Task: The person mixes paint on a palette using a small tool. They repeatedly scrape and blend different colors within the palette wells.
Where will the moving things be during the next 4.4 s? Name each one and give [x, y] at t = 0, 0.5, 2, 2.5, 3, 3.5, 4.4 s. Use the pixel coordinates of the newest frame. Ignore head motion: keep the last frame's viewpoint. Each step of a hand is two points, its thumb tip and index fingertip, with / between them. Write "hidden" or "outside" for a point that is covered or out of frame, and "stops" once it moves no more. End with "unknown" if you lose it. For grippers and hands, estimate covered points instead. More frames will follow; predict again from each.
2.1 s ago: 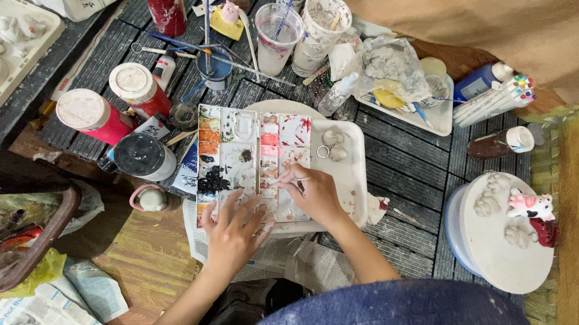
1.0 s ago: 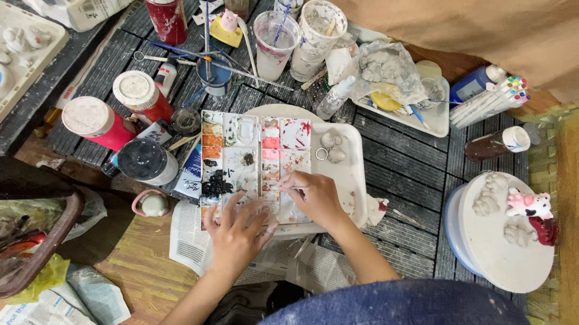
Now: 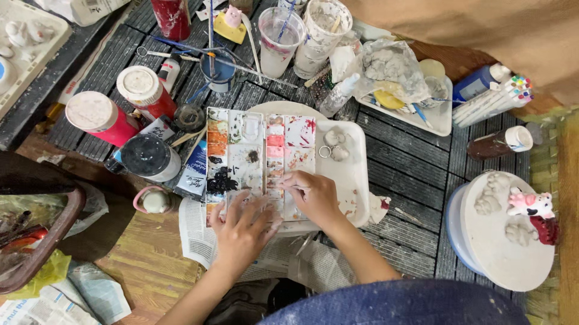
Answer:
thin pale pink scraping tool: [293, 187] [293, 184] [291, 180] [295, 176] [297, 180] [292, 168] [320, 189]
left hand: [274, 223]/[267, 214] [278, 223]/[266, 215] [279, 220]/[267, 210] [281, 221]/[267, 211] [267, 216]/[263, 207] [269, 215]/[264, 207] [269, 210]/[273, 198]
right hand: [283, 185]/[286, 185] [287, 184]/[291, 184] [278, 186]/[286, 177] [279, 187]/[283, 184] [287, 188]/[290, 182] [278, 182]/[284, 176] [311, 193]/[316, 192]

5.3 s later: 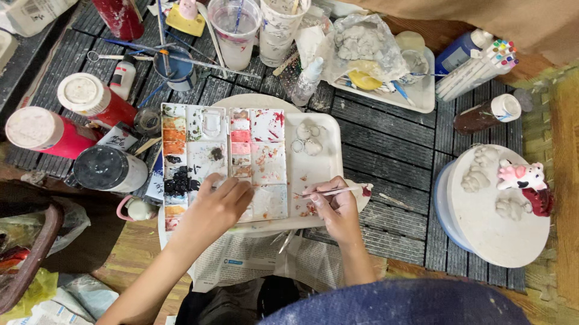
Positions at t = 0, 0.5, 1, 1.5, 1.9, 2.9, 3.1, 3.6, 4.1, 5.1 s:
thin pale pink scraping tool: [329, 192] [355, 204] [375, 211] [290, 173] [251, 143] [257, 146] [257, 146] [262, 143] [256, 152] [326, 175]
left hand: [234, 204]/[245, 190] [314, 211]/[321, 186] [311, 213]/[321, 209] [224, 181]/[223, 170] [232, 188]/[228, 183] [231, 187]/[228, 184] [231, 189]/[227, 186] [231, 189]/[227, 185] [232, 189]/[227, 185] [286, 203]/[281, 199]
right hand: [315, 194]/[322, 192] [341, 204]/[350, 201] [361, 207]/[366, 209] [277, 173]/[281, 167] [240, 155]/[245, 150] [246, 158]/[250, 155] [245, 156]/[249, 153] [248, 152]/[251, 151] [245, 158]/[246, 157] [306, 181]/[312, 177]

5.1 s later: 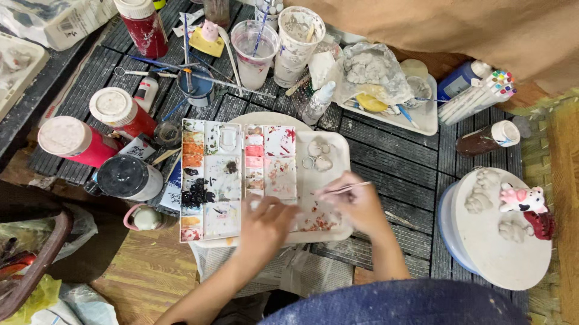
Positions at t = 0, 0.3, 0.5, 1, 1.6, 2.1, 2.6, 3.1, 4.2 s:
thin pale pink scraping tool: [342, 190] [324, 176] [302, 175] [296, 181] [293, 175] [282, 174] [286, 171] [293, 168] [293, 173]
left hand: [303, 215]/[299, 212] [266, 200]/[272, 191] [248, 182]/[250, 177] [249, 175]/[249, 175] [246, 177]/[248, 169] [260, 202]/[252, 193] [255, 205]/[253, 197] [248, 186]/[250, 178] [255, 174]/[253, 167]
right hand: [322, 195]/[328, 192] [307, 181]/[311, 177] [288, 180]/[291, 176] [285, 186]/[288, 182] [283, 180]/[286, 174] [272, 178]/[274, 173] [274, 171]/[280, 171] [280, 172]/[285, 167] [281, 178]/[284, 171]

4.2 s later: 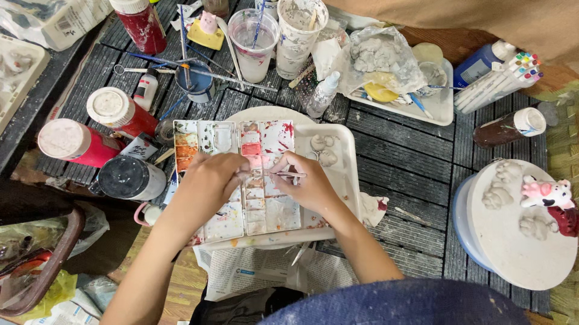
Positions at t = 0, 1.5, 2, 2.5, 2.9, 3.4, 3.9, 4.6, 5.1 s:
thin pale pink scraping tool: [286, 174] [299, 184] [299, 185] [299, 182] [291, 182] [276, 199] [277, 201] [279, 192] [297, 183]
left hand: [244, 178]/[242, 170] [249, 181]/[241, 180] [242, 180]/[240, 174] [264, 183]/[264, 182] [286, 235]/[287, 218] [271, 233]/[256, 208] [270, 237]/[255, 210] [271, 234]/[255, 212] [264, 226]/[257, 210]
right hand: [273, 180]/[276, 172] [286, 188]/[289, 181] [286, 189]/[290, 184] [289, 182]/[294, 179] [279, 187]/[284, 179] [270, 193]/[274, 192] [269, 194]/[275, 195] [266, 185]/[274, 186] [283, 178]/[292, 178]

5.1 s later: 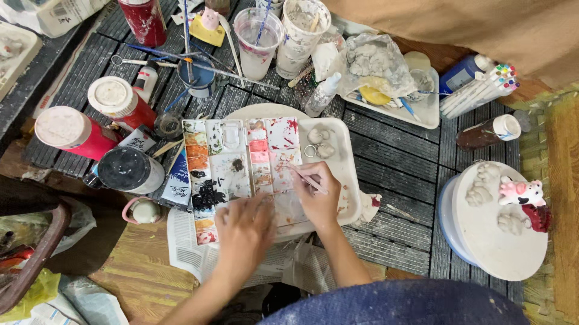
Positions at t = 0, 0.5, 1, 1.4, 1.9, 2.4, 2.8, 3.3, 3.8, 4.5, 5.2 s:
thin pale pink scraping tool: [306, 179] [304, 177] [307, 177] [311, 176] [311, 177] [296, 189] [301, 181] [306, 177] [309, 176] [318, 180] [305, 185]
left hand: [274, 220]/[267, 204] [257, 175]/[253, 178] [264, 172]/[260, 173] [264, 174]/[262, 171] [268, 174]/[267, 163] [265, 178]/[263, 173] [265, 179]/[264, 172] [264, 177]/[264, 177] [259, 176]/[266, 167] [282, 227]/[296, 201] [285, 228]/[272, 200]
right hand: [293, 173]/[302, 173] [292, 173]/[301, 173] [295, 171]/[305, 171] [297, 169]/[306, 170] [296, 171]/[307, 173] [285, 180]/[294, 182] [285, 175]/[297, 175] [294, 172]/[304, 172] [294, 171]/[305, 171] [303, 179]/[310, 176] [289, 181]/[303, 180]

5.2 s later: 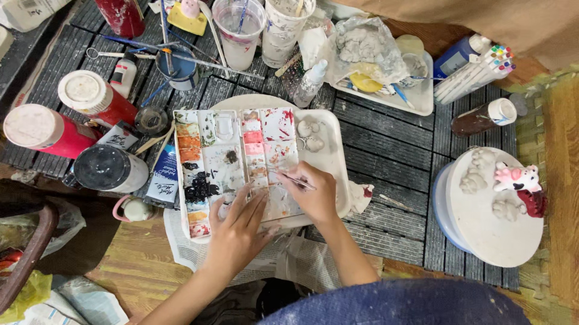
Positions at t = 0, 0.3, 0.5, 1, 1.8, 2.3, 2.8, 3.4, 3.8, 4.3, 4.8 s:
thin pale pink scraping tool: [295, 181] [297, 179] [299, 182] [296, 180] [291, 175] [280, 172] [298, 180] [282, 181] [276, 170] [293, 170] [283, 185]
right hand: [279, 177]/[293, 176] [280, 174]/[293, 177] [284, 180]/[296, 181] [282, 176]/[294, 177] [280, 178]/[280, 174] [275, 180]/[277, 182] [291, 184]/[292, 183] [270, 190]/[279, 186] [281, 188]/[278, 184] [290, 181]/[288, 176] [276, 191]/[271, 183]

